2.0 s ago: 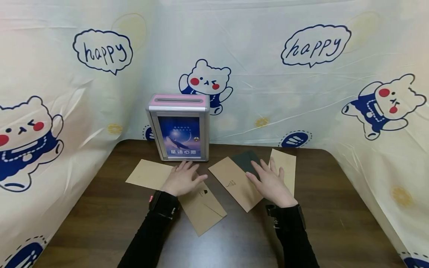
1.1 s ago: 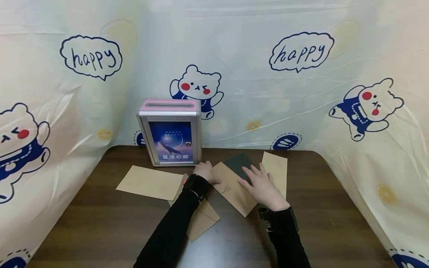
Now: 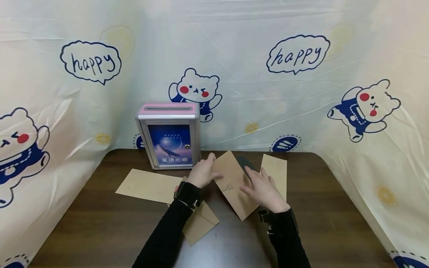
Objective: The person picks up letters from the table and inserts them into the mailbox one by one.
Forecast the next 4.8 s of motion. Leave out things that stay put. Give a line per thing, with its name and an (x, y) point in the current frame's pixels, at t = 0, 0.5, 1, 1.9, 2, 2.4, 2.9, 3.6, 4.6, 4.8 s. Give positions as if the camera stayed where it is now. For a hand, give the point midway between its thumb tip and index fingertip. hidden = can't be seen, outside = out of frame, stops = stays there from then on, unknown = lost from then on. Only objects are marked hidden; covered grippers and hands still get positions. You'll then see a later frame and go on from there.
brown kraft envelope with small print: (237, 184) (237, 183) (235, 181) (234, 166) (233, 166) (229, 166) (210, 148) (167, 77) (158, 73) (159, 81)
left hand: (217, 169) (221, 168) (217, 170) (220, 169) (220, 170) (214, 169) (195, 151) (154, 82) (145, 74) (145, 80)
right hand: (242, 178) (246, 176) (245, 185) (244, 171) (243, 171) (239, 171) (225, 154) (190, 86) (177, 81) (177, 87)

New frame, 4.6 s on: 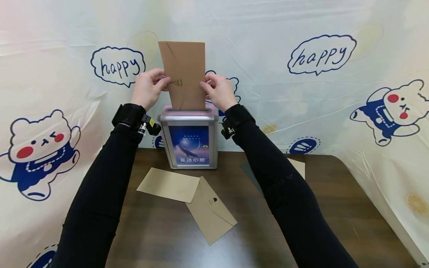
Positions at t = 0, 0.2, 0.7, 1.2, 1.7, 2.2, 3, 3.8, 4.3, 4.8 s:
brown kraft envelope with small print: (184, 77) (185, 84) (185, 99) (185, 100) (186, 102) (187, 107) hidden hidden hidden hidden
left hand: (168, 77) (168, 82) (168, 95) (165, 85) (169, 93) (171, 102) (171, 97) (190, 112) (206, 151) (219, 180)
right hand: (198, 84) (198, 89) (198, 101) (200, 105) (198, 93) (199, 102) (205, 98) (226, 119) (241, 155) (245, 168)

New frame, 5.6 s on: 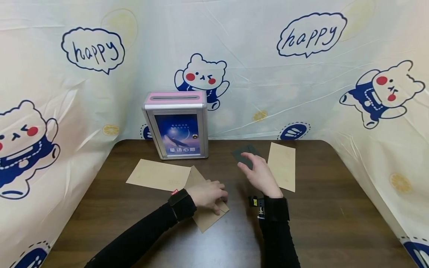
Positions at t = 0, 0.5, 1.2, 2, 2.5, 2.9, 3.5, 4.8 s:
brown kraft envelope with dark emblem: (202, 199) (200, 204) (199, 190) (215, 165) (221, 159) (219, 157) (224, 153) (213, 132)
light tan paper envelope: (160, 176) (154, 181) (118, 210) stops
left hand: (221, 210) (219, 208) (222, 182) (218, 150) (211, 138) (207, 135) (208, 149) (197, 133)
right hand: (240, 160) (241, 159) (244, 152) (244, 149) (235, 160) (230, 165) (234, 161) (226, 134)

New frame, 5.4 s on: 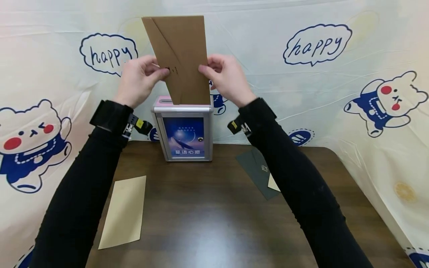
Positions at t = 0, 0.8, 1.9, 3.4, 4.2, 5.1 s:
brown kraft envelope with dark emblem: (182, 63) (176, 73) (181, 92) hidden hidden hidden
left hand: (166, 69) (161, 76) (161, 76) (162, 95) (164, 115) (185, 154)
right hand: (198, 69) (190, 75) (193, 95) (193, 96) (226, 134) (241, 163)

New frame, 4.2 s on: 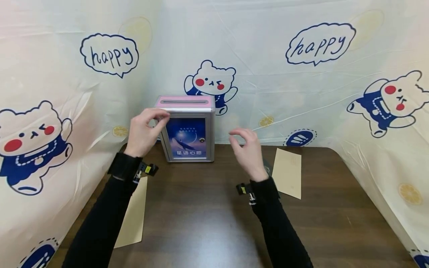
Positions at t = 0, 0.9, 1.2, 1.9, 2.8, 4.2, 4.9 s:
light tan paper envelope: (130, 211) (130, 211) (130, 211) (130, 211) (130, 213) (202, 193) (212, 179)
left hand: (166, 116) (186, 155) (188, 159) (170, 166) (126, 183) (184, 165) (195, 168)
right hand: (228, 135) (243, 164) (240, 166) (238, 169) (236, 169) (211, 188) (223, 180)

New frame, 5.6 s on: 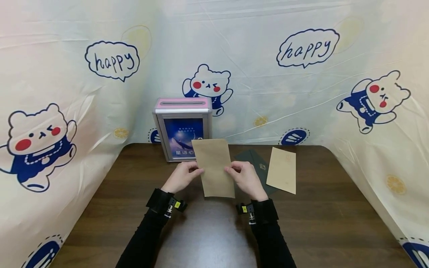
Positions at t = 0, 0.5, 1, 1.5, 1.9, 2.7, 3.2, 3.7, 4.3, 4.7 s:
light tan paper envelope: (214, 168) (202, 140) (182, 80) (174, 70) (176, 73) (182, 90) (184, 96) (181, 100) hidden hidden
left hand: (201, 173) (189, 146) (169, 86) (162, 76) (162, 81) (165, 80) (166, 94) (165, 98) (166, 97) (176, 103)
right hand: (224, 171) (212, 143) (194, 81) (188, 74) (189, 78) (194, 98) (197, 96) (192, 100) (203, 99) (210, 110)

